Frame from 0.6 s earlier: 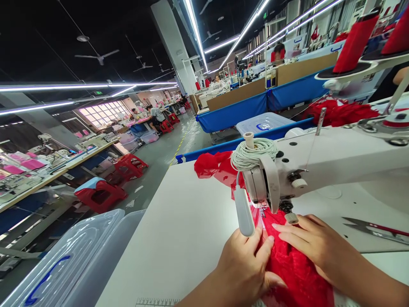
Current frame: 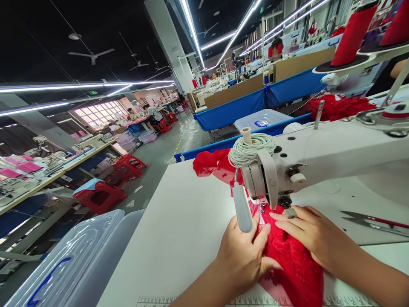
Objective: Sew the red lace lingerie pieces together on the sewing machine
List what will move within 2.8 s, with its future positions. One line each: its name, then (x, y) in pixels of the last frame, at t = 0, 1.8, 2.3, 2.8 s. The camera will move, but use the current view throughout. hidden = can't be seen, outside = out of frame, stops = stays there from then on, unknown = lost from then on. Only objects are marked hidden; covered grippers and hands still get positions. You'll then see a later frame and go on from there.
red lace bra cup piece: (291, 254) (291, 238) stops

